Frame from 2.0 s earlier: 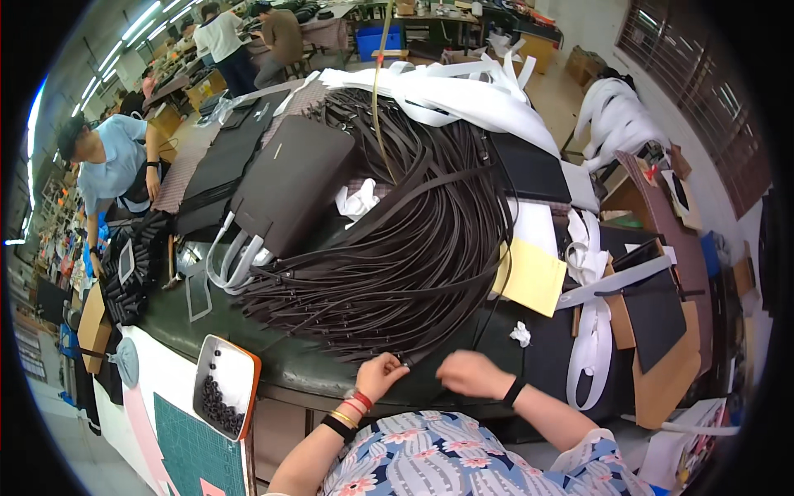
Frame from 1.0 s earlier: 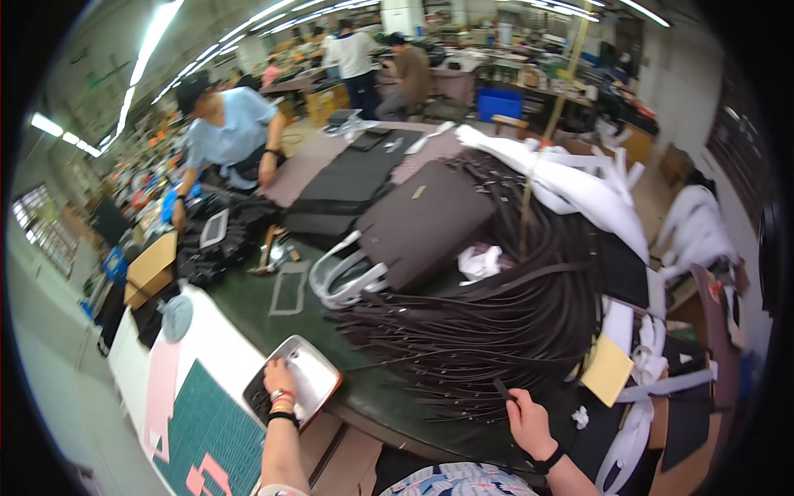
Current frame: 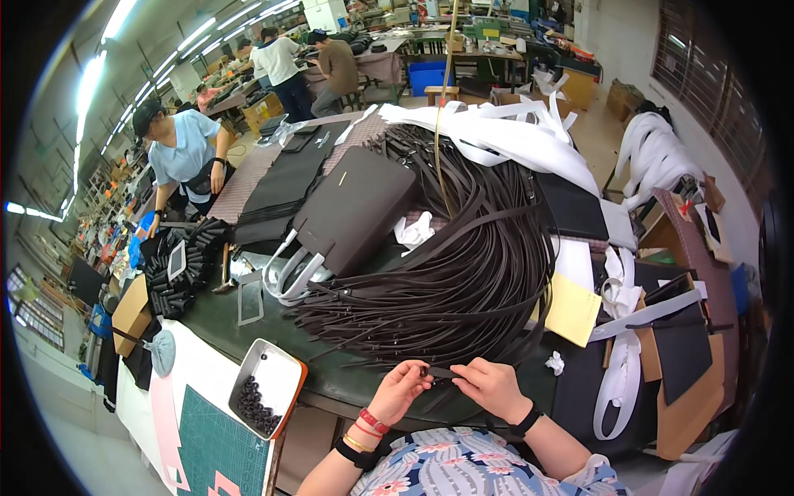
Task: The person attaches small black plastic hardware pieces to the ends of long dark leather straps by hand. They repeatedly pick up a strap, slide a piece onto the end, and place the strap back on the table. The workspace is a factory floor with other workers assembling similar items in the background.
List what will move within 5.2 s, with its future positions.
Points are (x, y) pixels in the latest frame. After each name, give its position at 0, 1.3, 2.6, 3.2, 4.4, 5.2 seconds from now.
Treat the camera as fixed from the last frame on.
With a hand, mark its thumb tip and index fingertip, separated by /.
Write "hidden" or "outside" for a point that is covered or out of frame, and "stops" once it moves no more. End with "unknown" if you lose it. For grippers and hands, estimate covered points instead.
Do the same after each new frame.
long dark leather strap: (444, 373) (443, 381) (462, 379) (468, 378) hidden hidden
small black loop: (426, 371) hidden (457, 381) hidden hidden hidden
left hand: (414, 368)/(426, 367) (433, 385)/(437, 378) (458, 386)/(453, 386) (463, 379)/(467, 385) (278, 381)/(277, 373) (256, 394)/(255, 392)
right hand: (457, 383)/(456, 371) (448, 390)/(447, 377) (468, 385)/(467, 372) (468, 385)/(465, 376) (489, 403)/(487, 394) (496, 376)/(492, 365)

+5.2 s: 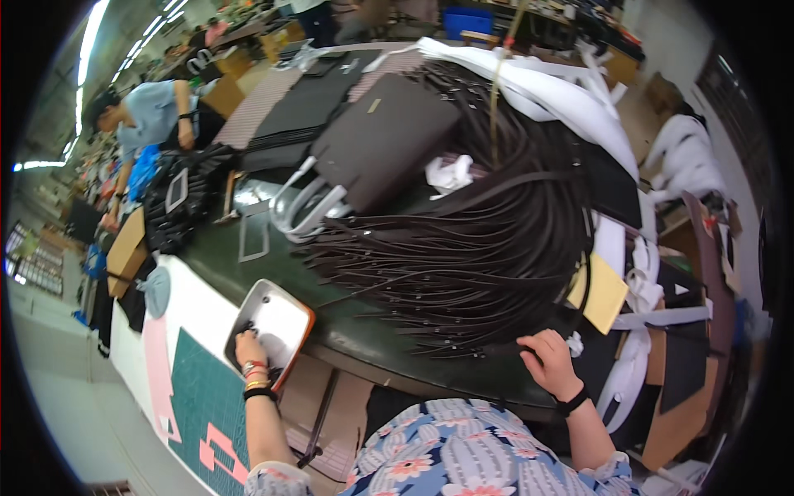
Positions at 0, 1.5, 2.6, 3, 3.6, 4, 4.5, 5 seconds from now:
long dark leather strap: hidden (496, 344) (490, 358) (489, 348) (502, 354) (501, 354) (505, 353) (507, 358)
left hand: (255, 337)/(253, 335) (471, 349)/(477, 330) (479, 362)/(482, 348) (481, 360)/(481, 341) (491, 355)/(493, 360) (499, 353)/(498, 352) (506, 353)/(500, 357) (501, 356)/(500, 368)
right hand: (526, 354)/(525, 342) (501, 349)/(502, 341) (491, 369)/(494, 353) (490, 366)/(488, 355) (497, 364)/(497, 351) (501, 361)/(499, 346) (501, 366)/(500, 351) (505, 365)/(502, 354)

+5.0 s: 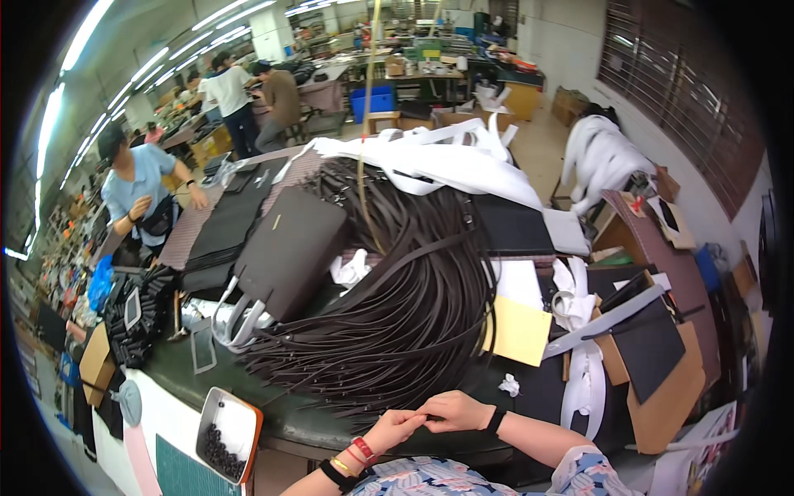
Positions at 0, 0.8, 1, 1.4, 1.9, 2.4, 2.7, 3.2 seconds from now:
orange and white tray of black loops: (230, 435) (230, 435) (230, 435) (241, 430) (317, 424) (570, 389) (580, 399) hidden
left hand: (423, 418)/(427, 427) (376, 436)/(373, 426) (291, 452)/(309, 453) (256, 473)/(258, 473) (290, 467)/(297, 468) (323, 468)/(329, 466) (308, 491)/(314, 487) outside
right hand: (427, 425)/(420, 416) (449, 418)/(444, 409) (452, 421)/(445, 412) (370, 455)/(364, 447) (364, 425)/(373, 423) (562, 430)/(557, 431) (568, 431)/(568, 428) (495, 445)/(492, 440)

